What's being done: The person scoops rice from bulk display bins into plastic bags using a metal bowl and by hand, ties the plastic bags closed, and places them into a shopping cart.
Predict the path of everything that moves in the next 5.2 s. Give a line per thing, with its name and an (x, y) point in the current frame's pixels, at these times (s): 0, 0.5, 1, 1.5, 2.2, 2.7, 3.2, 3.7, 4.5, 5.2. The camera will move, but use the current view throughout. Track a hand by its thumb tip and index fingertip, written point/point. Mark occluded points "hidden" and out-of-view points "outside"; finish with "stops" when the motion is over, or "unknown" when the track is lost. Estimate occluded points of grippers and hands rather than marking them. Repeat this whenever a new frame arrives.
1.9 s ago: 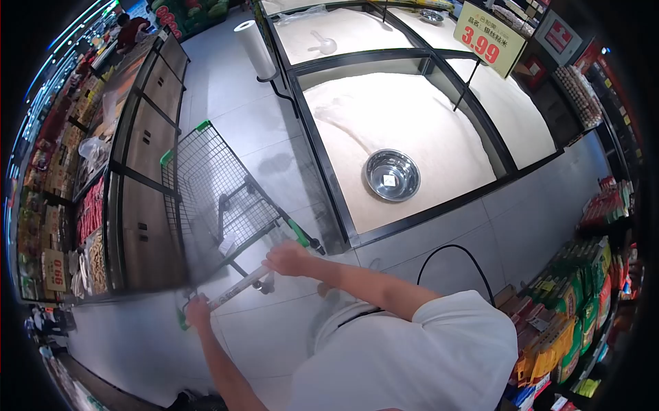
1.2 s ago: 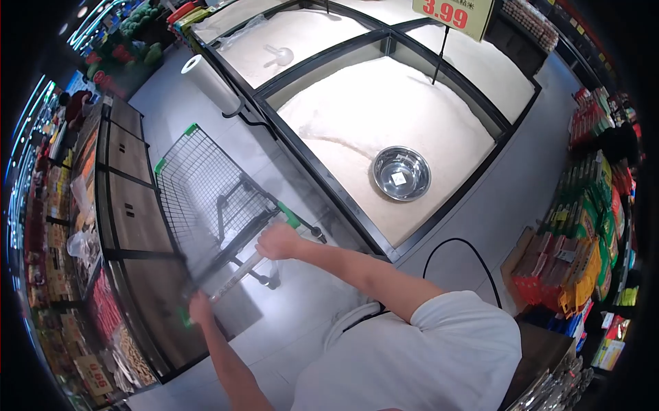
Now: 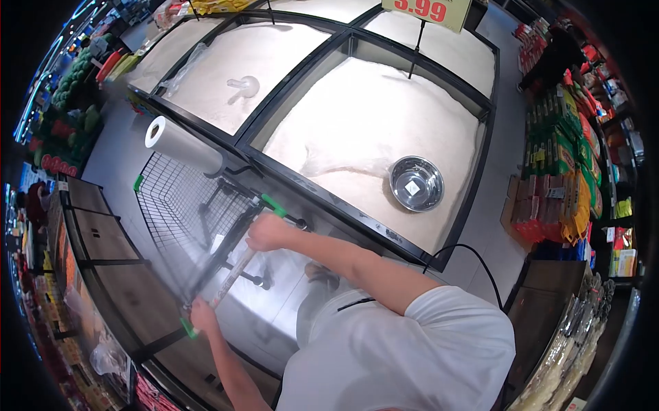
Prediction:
wire shopping cart with green trim: (198, 218) (197, 224) (215, 195) stops
shiny metal bowl: (416, 184) (416, 184) (415, 184) (443, 178) (414, 178) (431, 180) (427, 176) (436, 154) (402, 144) (428, 158)
clear plastic bag: (340, 159) (340, 159) (340, 159) (350, 149) (346, 149) (354, 161) (373, 157) (382, 166) (365, 173) (370, 167)
left hand: (199, 298)/(202, 304) (191, 293)/(194, 297) (310, 182)/(306, 171) (379, 173)/(369, 167) (367, 163)/(365, 160) (382, 180)/(387, 174) (402, 183)/(419, 170) (411, 191)/(429, 168) (373, 181)/(365, 151) (367, 182)/(359, 153)
right hand: (249, 241)/(262, 239) (347, 189)/(349, 177) (429, 198)/(440, 199) (451, 202)/(465, 190) (420, 200)/(424, 194) (433, 207)/(438, 202) (428, 207)/(437, 199) (436, 193)/(454, 173) (408, 189)/(415, 163) (427, 189)/(441, 170)

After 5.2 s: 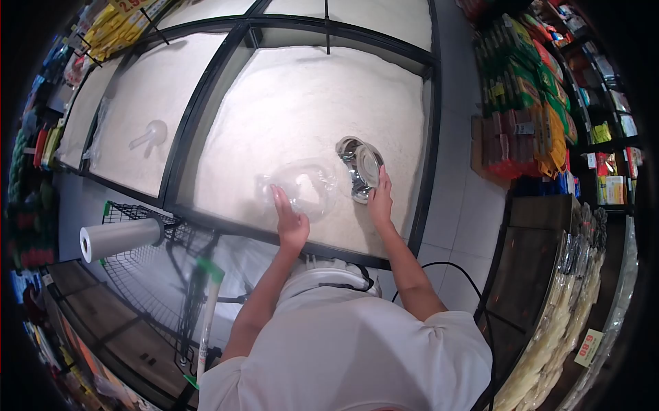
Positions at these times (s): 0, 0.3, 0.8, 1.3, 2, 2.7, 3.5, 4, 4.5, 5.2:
shiny metal bowl: (360, 169) (364, 170) (340, 167) (371, 157) (372, 166) stops
clear plastic bag: (299, 190) (298, 189) (297, 192) (299, 189) (297, 188) (305, 173) (340, 188) (356, 205) (338, 191) (320, 195)
left hand: (298, 214)/(278, 187) (303, 215)/(285, 186) (306, 212)/(288, 184) (302, 214)/(282, 187) (297, 211)/(289, 190) (309, 166)/(311, 150) (408, 273)/(418, 267) (342, 213)/(305, 173) (341, 195)/(346, 204) (320, 185)/(324, 182)
right hand: (374, 191)/(385, 166) (378, 192)/(386, 179) (369, 201)/(376, 172) (385, 187)/(404, 169) (328, 183)/(334, 184) (310, 154)/(310, 149) (328, 166)/(319, 147) (335, 180)/(336, 193) (335, 135)/(330, 146) (325, 200)/(327, 188)

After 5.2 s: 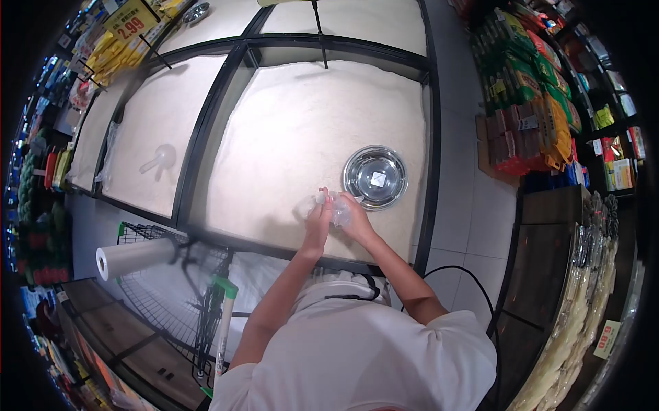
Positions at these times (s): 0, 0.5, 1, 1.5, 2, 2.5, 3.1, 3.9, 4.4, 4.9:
clear plastic bag: (325, 210) (341, 209) (339, 221) (331, 221) (328, 218) (326, 215) (326, 215) (332, 222) (333, 217) (295, 226)
left hand: (325, 200)/(329, 196) (332, 216)/(332, 209) (333, 223)/(328, 218) (317, 207)/(320, 210) (325, 212)/(325, 213) (325, 213)/(322, 213) (321, 212)/(318, 209) (325, 212)/(324, 210) (331, 207)/(330, 205) (292, 217)/(289, 208)
right hand: (330, 214)/(332, 203) (334, 209)/(335, 202) (336, 223)/(339, 217) (337, 221)/(339, 212) (335, 217)/(332, 209) (325, 213)/(332, 209) (327, 218)/(329, 211) (333, 221)/(335, 215) (333, 210)/(330, 202) (297, 220)/(294, 210)

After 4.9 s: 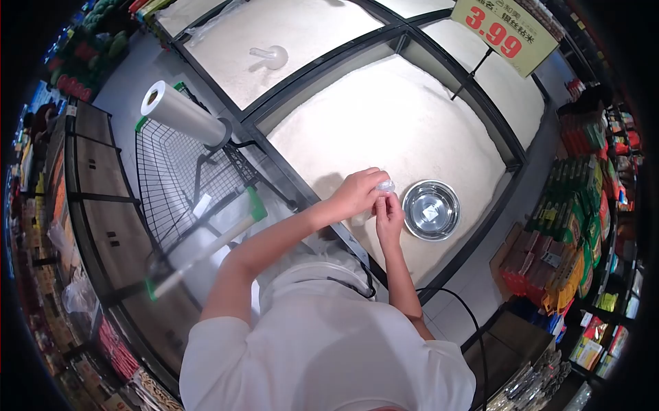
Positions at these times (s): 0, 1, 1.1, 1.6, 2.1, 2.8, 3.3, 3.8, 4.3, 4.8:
wire shopping cart with green trim: (187, 190) (187, 190) (187, 190) (187, 190) (187, 190) (187, 190) (187, 190) (185, 180) (183, 171) (171, 154)
clear plastic bag: (373, 200) (173, 189) (181, 185) (213, 179) (225, 180) (213, 181) stops
left hand: (384, 193)/(385, 184) (166, 184)/(164, 181) (173, 180)/(172, 178) (208, 174)/(204, 172) (220, 182)/(222, 182) (200, 189)/(203, 188) (192, 194)/(193, 191) (166, 262)/(166, 265) (157, 253)/(159, 260) (131, 220)/(133, 227)

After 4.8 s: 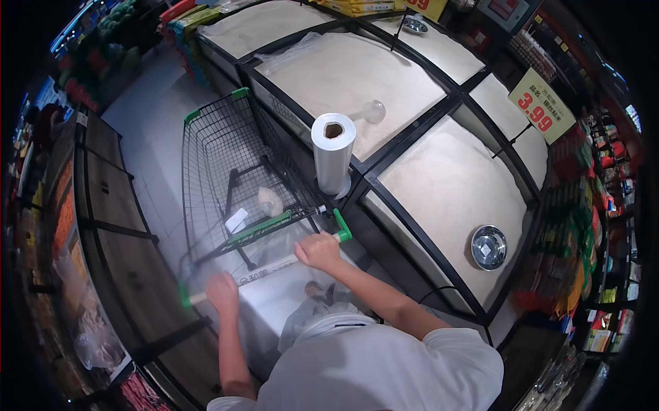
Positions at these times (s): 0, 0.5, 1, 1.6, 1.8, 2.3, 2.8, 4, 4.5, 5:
wire shopping cart with green trim: (242, 193) (225, 177) (203, 159) (184, 139) (180, 134) (178, 116) (179, 106) (172, 90) (168, 86) (166, 82)
left hand: (226, 273)/(225, 281) (209, 245)/(208, 255) (181, 206)/(182, 216) (154, 169)/(155, 180) (151, 160)/(150, 169) (146, 129)/(145, 138) (150, 110)/(150, 117) (148, 88)/(147, 95) (143, 83)/(142, 90) (144, 81)/(143, 87)
right hand: (298, 245)/(308, 250) (275, 208)/(283, 213) (236, 163)/(245, 166) (199, 132)/(207, 135) (192, 121)/(199, 123) (184, 94)/(191, 97) (188, 80)/(193, 81) (179, 60)/(184, 62) (173, 55)/(176, 56) (174, 45)/(175, 43)

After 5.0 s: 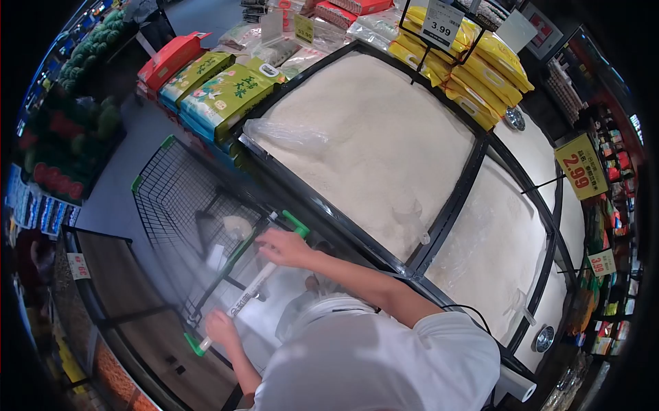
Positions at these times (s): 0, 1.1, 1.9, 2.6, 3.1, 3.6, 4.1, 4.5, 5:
wire shopping cart with green trim: (204, 226) (198, 204) (203, 201) stops
left hand: (216, 310)/(219, 318) (207, 293)/(211, 300) (197, 289)/(201, 297) (192, 286)/(195, 294) stops
right hand: (262, 247)/(260, 238) (297, 132)/(299, 115) (361, 182)/(362, 179) (402, 183)/(391, 171) (380, 171)/(390, 162) (379, 173)/(373, 172) (401, 171)/(388, 159) (405, 169)/(392, 160) (385, 179)/(385, 171)

